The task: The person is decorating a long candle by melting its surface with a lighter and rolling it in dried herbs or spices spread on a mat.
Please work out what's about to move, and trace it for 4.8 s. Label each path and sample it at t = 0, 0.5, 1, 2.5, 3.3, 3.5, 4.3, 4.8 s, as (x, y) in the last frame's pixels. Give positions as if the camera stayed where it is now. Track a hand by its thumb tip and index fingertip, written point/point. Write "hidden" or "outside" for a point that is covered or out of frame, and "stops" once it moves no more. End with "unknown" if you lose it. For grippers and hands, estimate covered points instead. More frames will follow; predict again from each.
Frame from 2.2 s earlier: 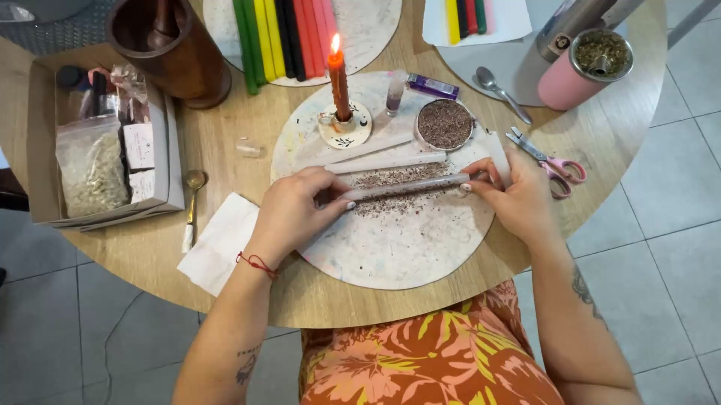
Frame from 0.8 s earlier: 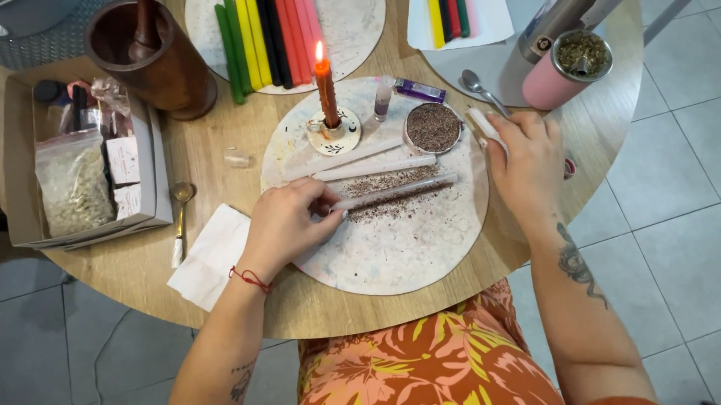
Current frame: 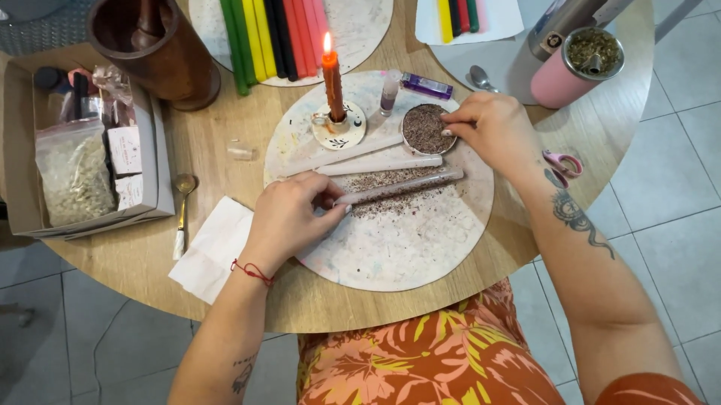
herb-coated long candle: (400, 188) (390, 191) (370, 196) (377, 192) (384, 189) (400, 186) (398, 185) (393, 188)
right hand: (451, 128)/(446, 120) (391, 160)/(392, 159) (359, 187)/(362, 181) (374, 183)/(376, 181) (385, 181)/(388, 177) (439, 116)/(440, 117) (436, 125)/(438, 122) (396, 175)/(401, 171)

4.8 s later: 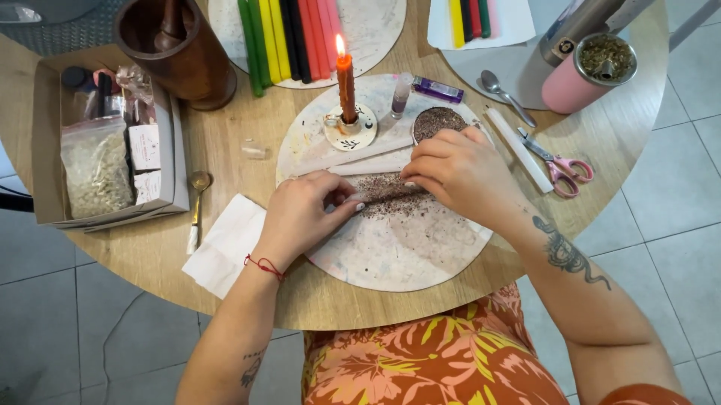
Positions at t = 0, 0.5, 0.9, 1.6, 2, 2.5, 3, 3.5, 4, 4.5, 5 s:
right hand: (407, 177)/(412, 173) (408, 179)/(414, 176) (413, 176)/(418, 174) (428, 174)/(433, 173) (428, 174)/(433, 170) (437, 175)/(441, 171) (443, 135)/(443, 126) (434, 169)/(437, 164) (446, 170)/(449, 168) (452, 170)/(456, 167) (463, 167)/(466, 165)

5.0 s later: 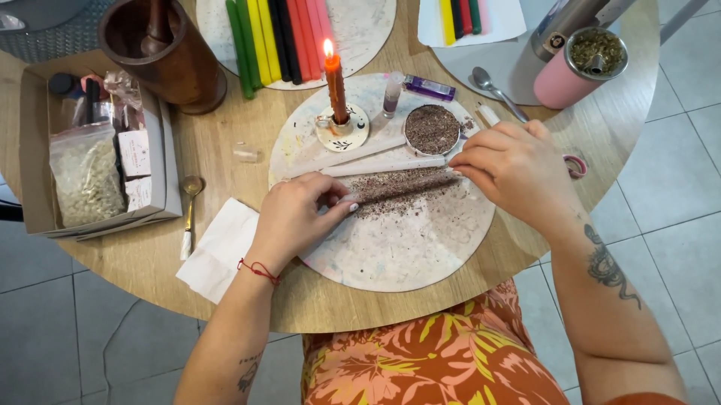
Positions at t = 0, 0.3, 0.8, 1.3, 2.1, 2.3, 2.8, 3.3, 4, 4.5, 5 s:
right hand: (455, 165)/(458, 163) (454, 166)/(458, 164) (457, 169)/(460, 166) (447, 173)/(449, 171) (438, 173)/(444, 173) (431, 178)/(439, 175) (457, 166)/(461, 166) (451, 163)/(454, 161) (441, 126)/(444, 124) (451, 165)/(454, 163) (456, 169)/(458, 167)

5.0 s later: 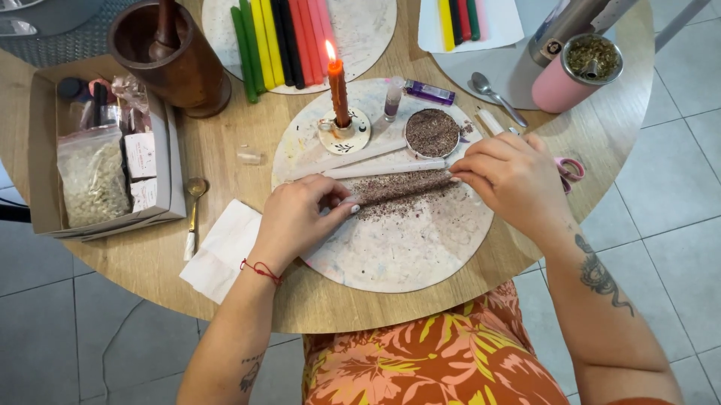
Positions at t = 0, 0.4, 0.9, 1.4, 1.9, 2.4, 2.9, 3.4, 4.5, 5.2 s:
plain white candle: (492, 123) (492, 123) (492, 123) (492, 123) (508, 143) (520, 124) (514, 118) (388, 185) (332, 149) (315, 164)
pink-handled scissors: (566, 171) (566, 171) (566, 171) (566, 171) (566, 171) (566, 171) (566, 171) (566, 171) (471, 156) (363, 153)
left hand: (353, 208)/(347, 199) (352, 209)/(346, 199) (352, 209)/(347, 200) (351, 208)/(347, 199) (355, 206)/(345, 202) (354, 207)/(345, 202) (348, 210)/(344, 190) (374, 195)/(396, 188) (328, 153)/(339, 129) (321, 160)/(330, 137)
right hand: (455, 171)/(458, 168) (435, 176)/(438, 173) (434, 175)/(437, 172) (420, 179)/(427, 167) (517, 157)/(533, 155) (534, 143)/(543, 126) (535, 140)/(529, 127) (472, 193)/(472, 186) (471, 169)/(463, 139) (388, 166)/(366, 141)

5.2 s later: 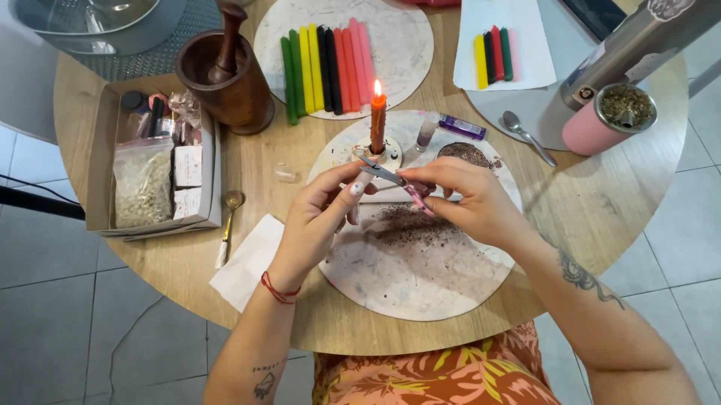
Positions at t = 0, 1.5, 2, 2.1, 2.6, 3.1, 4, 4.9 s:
plain white candle: (358, 191) (398, 179) (445, 105) (439, 109) (432, 112) (486, 134) (537, 212) (539, 210)
pink-handled scissors: (404, 186) (547, 187) stops
left hand: (356, 184)/(365, 163) (359, 172)/(358, 151) (316, 158)/(317, 151) (328, 163)/(331, 162) (363, 215)/(356, 202) (370, 233)/(358, 212) (376, 234)/(368, 224) (376, 230)/(368, 224)
right hand: (418, 195)/(400, 170) (431, 224)/(428, 168) (454, 110)/(455, 96) (450, 114)/(450, 98) (448, 117)/(445, 103) (496, 149)/(498, 133) (551, 211)/(535, 210) (554, 205)/(537, 203)

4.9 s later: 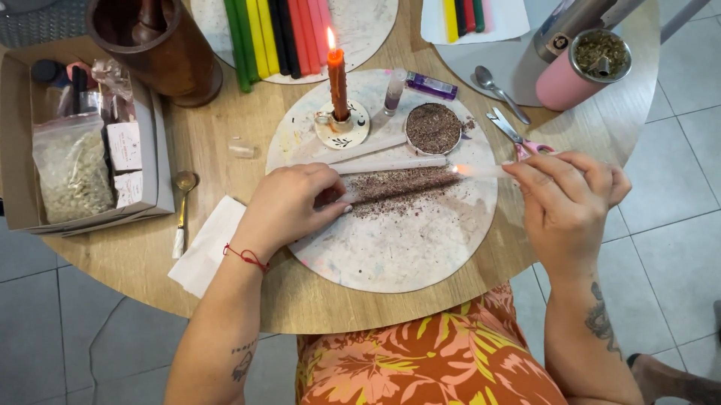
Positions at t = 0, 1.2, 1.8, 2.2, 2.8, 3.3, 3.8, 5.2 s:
right hand: (528, 165)/(510, 163) (534, 164)/(514, 161) (539, 164)/(515, 160) (537, 161)/(515, 159) (536, 157)/(515, 157) stops

